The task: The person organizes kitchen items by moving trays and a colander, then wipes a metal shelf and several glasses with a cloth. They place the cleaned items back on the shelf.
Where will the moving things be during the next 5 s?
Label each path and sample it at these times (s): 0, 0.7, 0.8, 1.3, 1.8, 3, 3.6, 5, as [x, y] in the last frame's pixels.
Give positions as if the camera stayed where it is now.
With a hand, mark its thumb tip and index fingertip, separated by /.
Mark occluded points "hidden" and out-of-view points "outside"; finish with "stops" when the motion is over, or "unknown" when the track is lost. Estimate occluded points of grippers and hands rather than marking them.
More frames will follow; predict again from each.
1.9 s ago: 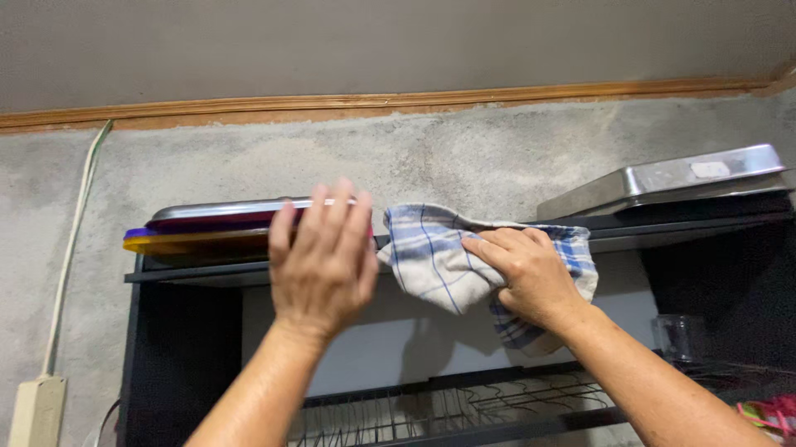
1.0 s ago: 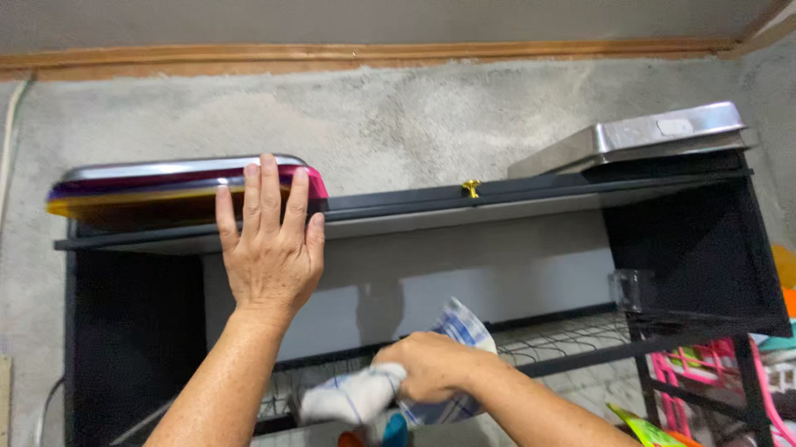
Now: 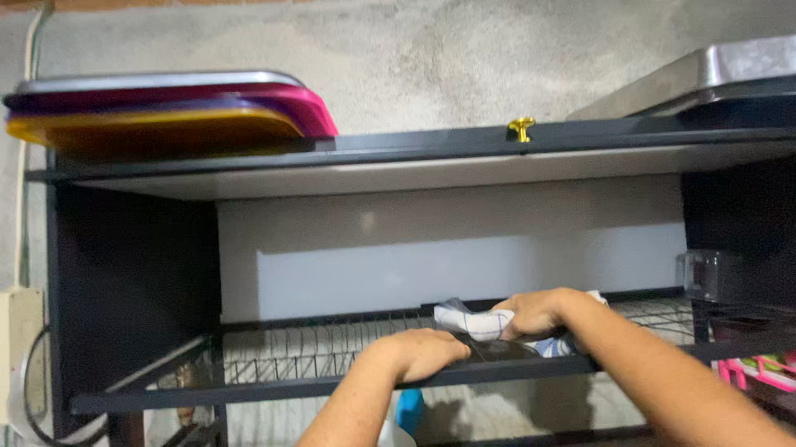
white and blue checked cloth: [498, 325] [566, 309] [508, 307] [623, 331] [489, 364] outside [703, 340] [294, 309]
left hand: [462, 352]/[455, 353] [456, 346]/[440, 358] [455, 346]/[442, 358] [456, 345]/[440, 357] [456, 353]/[458, 340] [770, 372]/[753, 326] [678, 375]/[666, 322] [247, 346]/[270, 306]
right hand: [501, 343]/[481, 327] [563, 286]/[535, 282] [527, 298]/[491, 289] [669, 344]/[630, 333] [538, 388]/[491, 347] outside/[766, 328] [726, 380]/[674, 328] [301, 333]/[316, 308]

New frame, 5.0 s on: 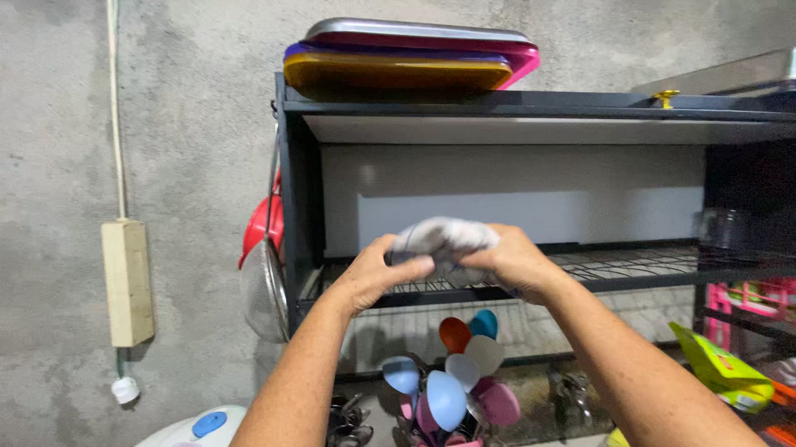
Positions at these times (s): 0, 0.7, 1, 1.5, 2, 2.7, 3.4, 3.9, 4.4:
white and blue checked cloth: [448, 242] [406, 277] [384, 254] [389, 281] [391, 263] [509, 272] [489, 232] [432, 279] [501, 220]
left hand: [431, 266]/[413, 242] [389, 239]/[377, 266] [374, 209]/[360, 229] [383, 274]/[352, 301] [410, 272]/[364, 269] [523, 322]/[487, 283] [474, 249]/[465, 228] [415, 285]/[406, 284] [487, 242]/[475, 230]
right hand: [457, 261]/[457, 244] [378, 310]/[381, 285] [368, 284]/[380, 244] [355, 327]/[359, 308] [385, 277]/[400, 256] [503, 287]/[519, 281] [482, 242]/[496, 226] [444, 280]/[450, 287] [511, 214]/[531, 212]

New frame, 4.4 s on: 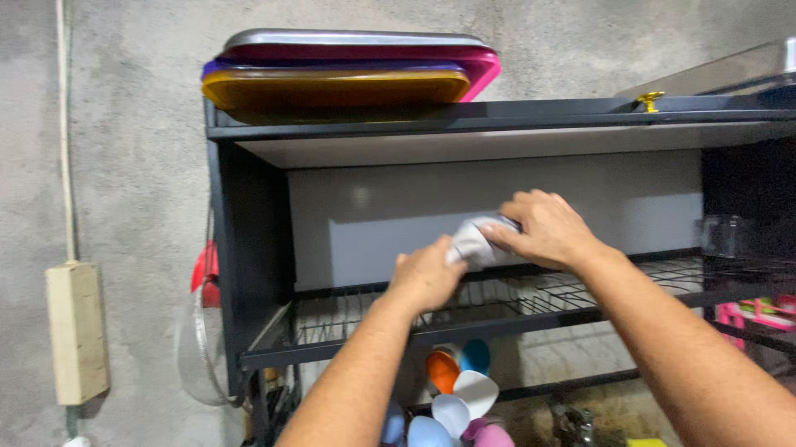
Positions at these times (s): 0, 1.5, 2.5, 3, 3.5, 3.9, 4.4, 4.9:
white and blue checked cloth: [479, 242] [356, 309] [376, 256] [395, 292] [473, 249] [447, 281] [460, 268] [361, 257]
left hand: [465, 266]/[453, 253] [355, 366]/[335, 309] [353, 287]/[351, 246] [397, 324]/[355, 260] [432, 305]/[385, 273] [481, 343]/[467, 289] [475, 342]/[431, 334] [395, 291]/[377, 277]
right hand: [488, 236]/[511, 231] [340, 336]/[369, 303] [382, 273]/[402, 251] [404, 311]/[410, 303] [463, 227]/[474, 218] [462, 292]/[474, 285] [469, 282]/[496, 279] [393, 306]/[390, 268]

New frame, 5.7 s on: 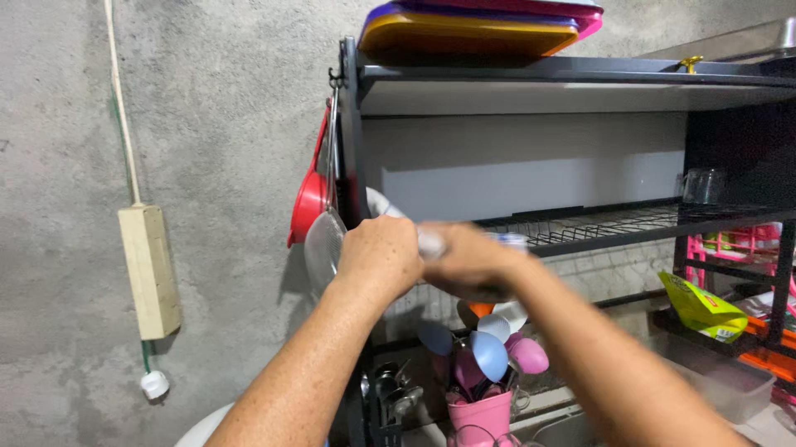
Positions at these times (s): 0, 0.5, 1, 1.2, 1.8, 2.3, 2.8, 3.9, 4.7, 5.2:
white and blue checked cloth: [425, 240] [455, 252] [566, 218] [549, 212] [548, 222] [576, 188] [579, 213] [516, 222] [455, 348] [511, 444]
left hand: [404, 254]/[399, 250] [425, 278]/[424, 271] [506, 240]/[481, 229] [573, 233]/[531, 167] [568, 259]/[533, 225] [577, 205]/[552, 187] [592, 229]/[561, 215] [483, 246]/[508, 227] [440, 305]/[448, 270] [455, 403]/[474, 372]
right hand: [407, 271]/[408, 240] [462, 298]/[444, 243] [592, 234]/[580, 206] [539, 230]/[532, 188] [544, 229]/[558, 230] [576, 199]/[601, 189] [579, 220]/[581, 221] [523, 248]/[517, 218] [440, 322]/[453, 265] [481, 418]/[502, 367]

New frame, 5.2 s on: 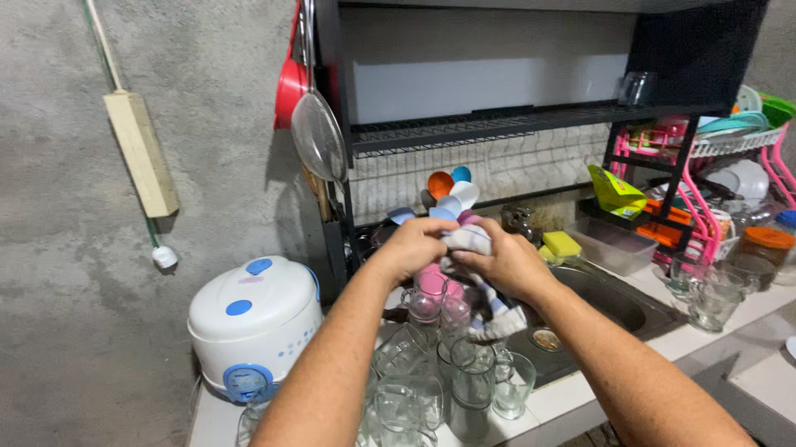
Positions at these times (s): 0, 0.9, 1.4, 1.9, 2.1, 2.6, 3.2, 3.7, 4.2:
white and blue checked cloth: [479, 273] [582, 366] [564, 271] [737, 198] [737, 306] [789, 317] [697, 269] [672, 235] [691, 236]
clear glass mug: [473, 369] [480, 346] [524, 269] [696, 220] [794, 231] outside [749, 226] [699, 162] [704, 145]
left hand: [442, 250]/[457, 231] [493, 378]/[490, 366] [528, 245]/[540, 270] [600, 207]/[639, 231] [652, 190]/[649, 238] [720, 172]/[750, 200] [703, 202]/[693, 214] [669, 159]/[675, 161] [718, 168]/[703, 136]
right hand: [461, 255]/[477, 227] [620, 344]/[622, 319] [544, 300]/[553, 274] [752, 222]/[757, 193] [780, 196]/[737, 190] outside [682, 294]/[659, 253] [660, 212]/[659, 194] [735, 161]/[714, 187]

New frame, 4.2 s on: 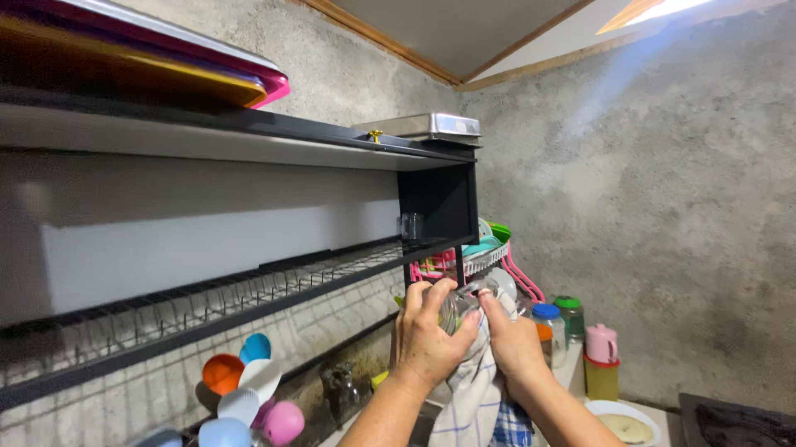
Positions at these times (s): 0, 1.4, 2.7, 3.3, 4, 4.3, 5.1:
white and blue checked cloth: [483, 379] [464, 268] [439, 278] [435, 280] stops
clear glass mug: [458, 310] [439, 217] [422, 237] stops
clear glass mug: [410, 226] [410, 226] [400, 241] [405, 244] [405, 237] [400, 239] [394, 238]
left hand: [477, 316]/[453, 283] [425, 207]/[411, 193] [393, 231]/[398, 225] [404, 241]/[404, 218] [403, 247]/[402, 225] [405, 241]/[390, 223] [393, 246]/[388, 233]
right hand: [486, 294]/[480, 317] [450, 219]/[452, 218] [431, 237]/[436, 234] stops

